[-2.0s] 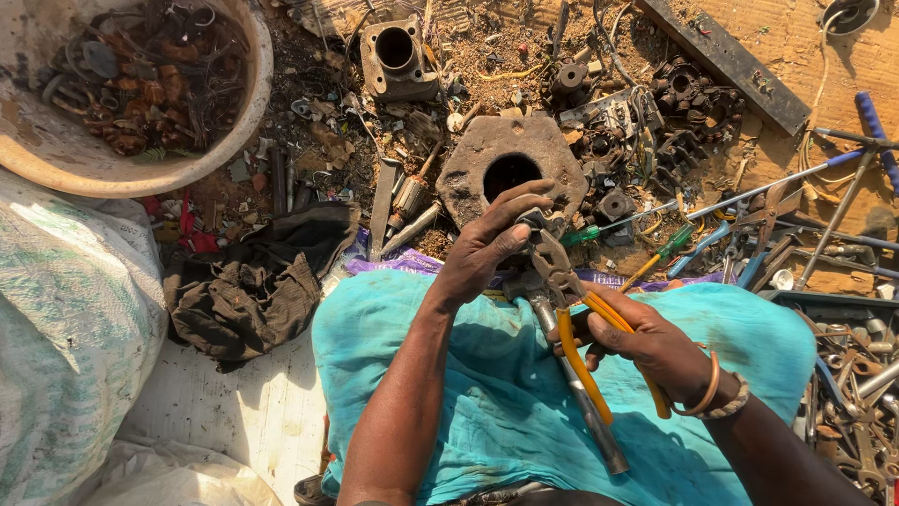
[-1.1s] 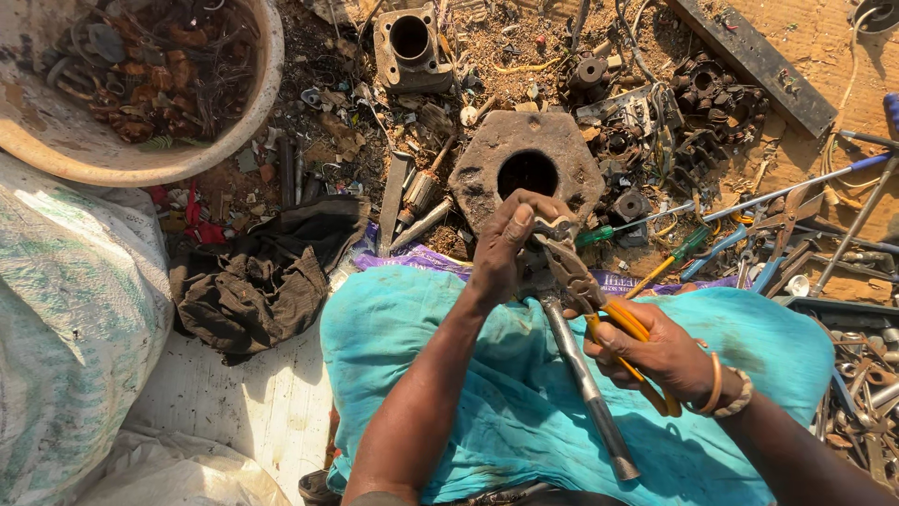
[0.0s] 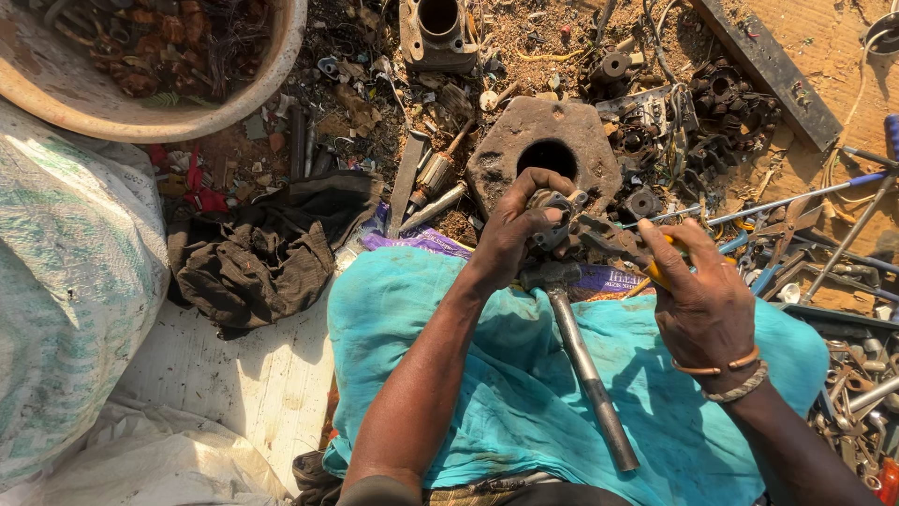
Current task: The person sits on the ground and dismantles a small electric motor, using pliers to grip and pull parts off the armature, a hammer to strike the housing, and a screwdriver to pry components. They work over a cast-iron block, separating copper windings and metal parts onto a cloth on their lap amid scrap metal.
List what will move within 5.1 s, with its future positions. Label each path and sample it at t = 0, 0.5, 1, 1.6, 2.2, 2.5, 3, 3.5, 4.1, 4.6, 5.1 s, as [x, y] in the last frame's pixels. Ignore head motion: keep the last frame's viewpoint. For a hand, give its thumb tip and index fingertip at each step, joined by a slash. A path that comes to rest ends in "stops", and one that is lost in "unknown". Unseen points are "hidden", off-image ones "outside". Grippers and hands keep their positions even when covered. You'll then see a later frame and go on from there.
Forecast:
yellow-handled pliers: [649, 256] [661, 221] [606, 269] [599, 274] [647, 242] [644, 221] [647, 223] [613, 279] [647, 285] [605, 301] [648, 247]
small metal motor housing: [553, 216] [548, 222] [536, 228] [541, 231] [556, 216] [549, 220] [544, 225] [538, 253] [536, 230] [551, 216] [564, 212]
left hand: [560, 215]/[567, 194] [548, 213]/[564, 197] [527, 182]/[551, 213] [535, 183]/[552, 211] [557, 212]/[561, 189] [540, 196]/[559, 193] [539, 191]/[559, 207] [548, 208]/[554, 252] [529, 178]/[545, 212] [562, 219]/[562, 187] [579, 235]/[574, 189]
right hand: [656, 271]/[642, 226] [692, 220]/[641, 196] [599, 292]/[601, 256] [586, 292]/[578, 272] [634, 258]/[639, 209] [637, 230]/[630, 191] [657, 216]/[621, 195] [606, 296]/[602, 265] [623, 295]/[610, 288] [605, 309]/[583, 295] [656, 272]/[642, 214]

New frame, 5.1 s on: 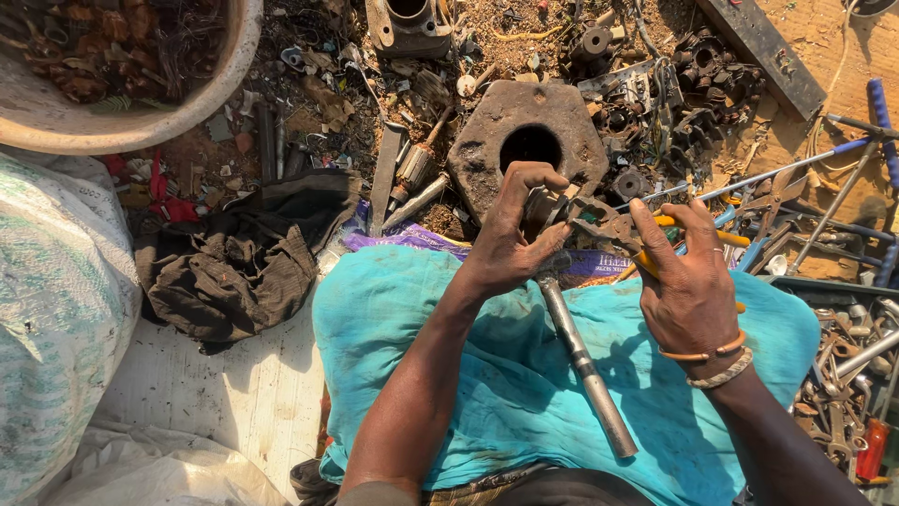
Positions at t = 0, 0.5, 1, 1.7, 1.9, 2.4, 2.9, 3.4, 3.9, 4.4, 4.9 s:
yellow-handled pliers: [641, 239] [650, 238] [621, 257] [635, 258] [636, 251] [647, 202] [626, 210] [626, 235] [626, 237] [622, 277] [592, 324]
small metal motor housing: [552, 208] [552, 219] [557, 215] [554, 215] [554, 208] [580, 204] [581, 211] [566, 247] [567, 243] [566, 220] [565, 222]
left hand: [569, 231]/[562, 184] [553, 250]/[574, 187] [564, 225]/[575, 194] [566, 219]/[571, 204] [571, 221]/[567, 200] [576, 209]/[575, 199] [551, 219]/[575, 203] [545, 242]/[577, 235] [574, 262]/[581, 229] [551, 224]/[561, 210] [553, 242]/[560, 243]
right hand: [650, 263]/[633, 206] [668, 252]/[631, 204] [635, 275]/[623, 234] [637, 265]/[628, 229] [644, 260]/[631, 221] [591, 225]/[619, 201] [569, 234]/[600, 207] [567, 250]/[596, 230] [575, 251]/[606, 229] [613, 271]/[593, 256] [606, 334]/[561, 298]

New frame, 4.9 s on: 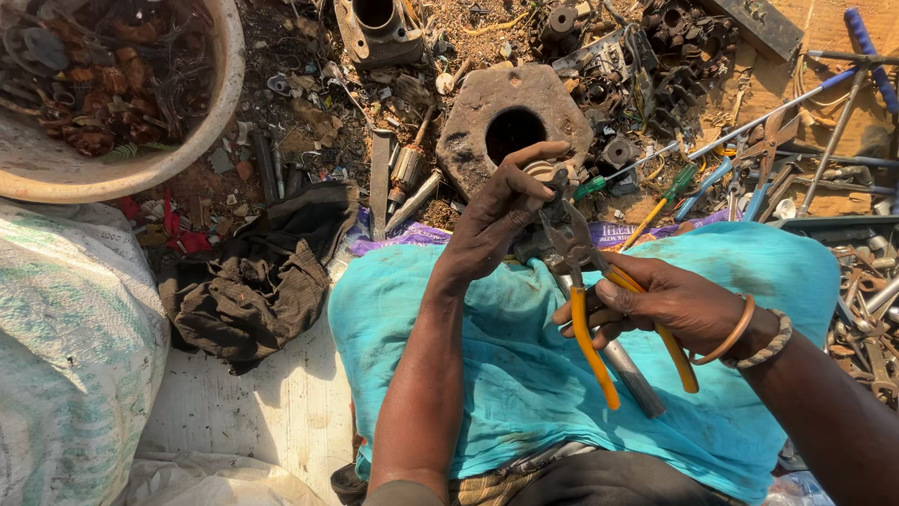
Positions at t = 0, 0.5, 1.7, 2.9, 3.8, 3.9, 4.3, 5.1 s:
yellow-handled pliers: [590, 277] [590, 272] [597, 228] [642, 185] [556, 225] [562, 220] [590, 164] [585, 147]
small metal motor housing: [545, 180] [548, 185] [546, 165] [546, 169] [493, 186] [498, 179] [535, 164] [535, 171]
left hand: [537, 202]/[543, 200] [541, 211]/[545, 208] [539, 174]/[545, 161] [538, 178]/[547, 163] [475, 148]/[500, 161] [474, 146]/[497, 153] [517, 157]/[537, 145] [525, 158]/[536, 141]
right hand: [603, 282]/[558, 259] [599, 267]/[559, 262] [589, 251]/[588, 222] [656, 188]/[603, 154] [550, 250]/[537, 216] [544, 247]/[535, 217] [530, 184]/[566, 149] [545, 176]/[559, 157]

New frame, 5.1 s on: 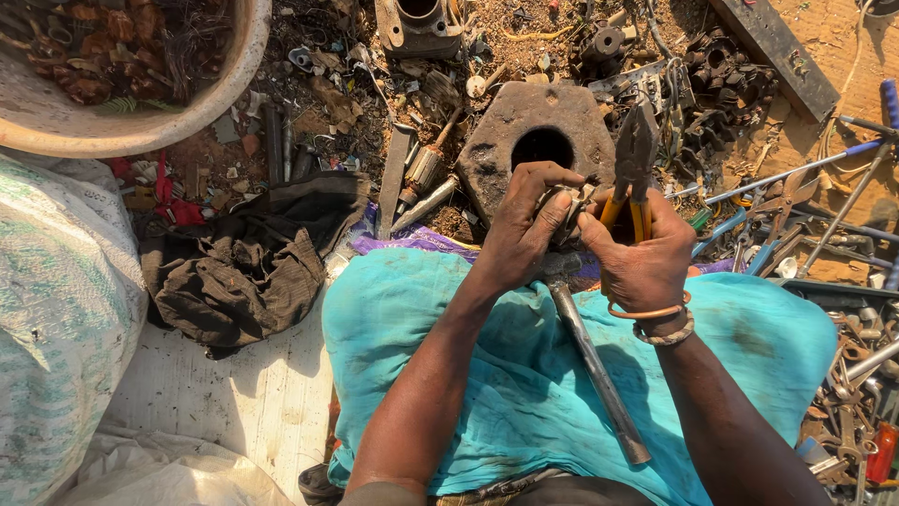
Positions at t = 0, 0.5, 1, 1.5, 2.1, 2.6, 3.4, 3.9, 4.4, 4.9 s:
yellow-handled pliers: [629, 197] [650, 192] [645, 200] [654, 266] [681, 238] [686, 228] [632, 255] [637, 256] [716, 228] [818, 306]
small metal motor housing: [572, 211] [578, 214] [591, 206] [584, 190] [584, 185] [576, 188] [565, 200] [577, 197] [639, 228] [755, 305]
left hand: [565, 197]/[578, 180] [592, 223]/[597, 196] [579, 212]/[580, 196] [573, 199]/[574, 183] [580, 207]/[579, 197] [568, 206]/[569, 191] [553, 205]/[567, 168] [572, 204]/[581, 191] [615, 254]/[619, 226] [740, 336]/[755, 318]
right hand: [582, 219]/[599, 201] [594, 213]/[620, 193] [608, 222]/[624, 205] [669, 294]/[654, 237] [700, 259]/[667, 214] [714, 249]/[655, 206] [638, 277]/[634, 238] [633, 279]/[633, 244] [637, 260]/[663, 235] [746, 338]/[773, 303]

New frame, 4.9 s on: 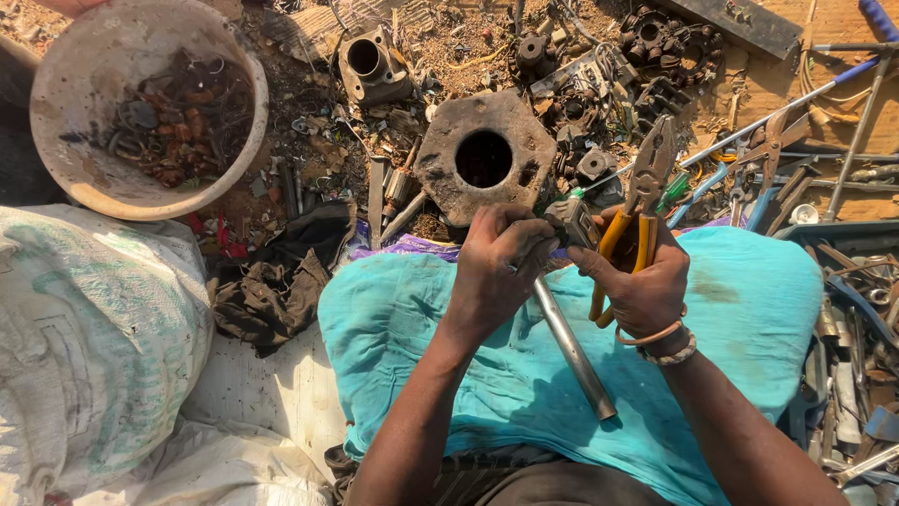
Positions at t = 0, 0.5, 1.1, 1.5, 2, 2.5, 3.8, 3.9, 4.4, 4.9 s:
yellow-handled pliers: [635, 214] [734, 264] [754, 264] [768, 260] [734, 256] [701, 265] [639, 292] [642, 291] [654, 294] [635, 274]
small metal motor housing: [567, 221] [679, 271] [710, 280] [712, 265] [677, 270] [627, 259] [551, 292] [552, 292] [562, 288] [560, 254]
left hand: [553, 247]/[548, 227] [652, 302]/[684, 287] [714, 299]/[711, 283] [694, 284]/[716, 271] [672, 291]/[671, 270] [595, 277]/[620, 248] [557, 302]/[549, 282] [559, 300]/[547, 282] [562, 289]/[554, 282] [584, 279]/[566, 227]
right hand: [577, 253]/[604, 220] [687, 292]/[698, 255] [709, 298]/[718, 262] [718, 282]/[727, 255] [698, 273]/[700, 247] [698, 264]/[672, 261] [663, 293]/[606, 276] [664, 295]/[608, 275] [663, 299]/[627, 274] [647, 297]/[627, 253]

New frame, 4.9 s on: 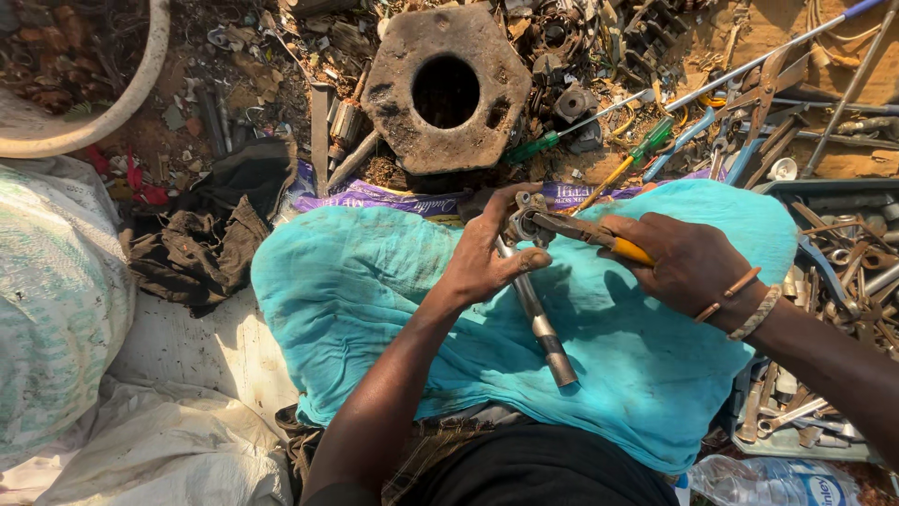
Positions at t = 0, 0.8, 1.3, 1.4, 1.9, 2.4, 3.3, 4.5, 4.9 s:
yellow-handled pliers: [611, 242] [526, 208] [534, 169] [532, 172] [512, 149] [507, 151] [520, 142] [522, 189] [516, 202]
small metal motor housing: [528, 221] [453, 163] [441, 152] [436, 152] [407, 159] [397, 164] [419, 148] [419, 163] [406, 155]
left hand: [554, 255]/[537, 186] [422, 116]/[471, 140] [407, 114]/[455, 128] [395, 115]/[450, 129] [370, 123]/[417, 144] [361, 119]/[406, 136] [417, 152]/[441, 130] [389, 128]/[431, 144] [379, 122]/[428, 128]
right hand: [622, 267]/[604, 217] [509, 221]/[510, 239] [547, 200]/[527, 141] [554, 197]/[511, 137] [535, 172]/[483, 122] [539, 169]/[468, 133] [544, 160]/[481, 130] [529, 205]/[504, 165] [507, 208]/[501, 194]

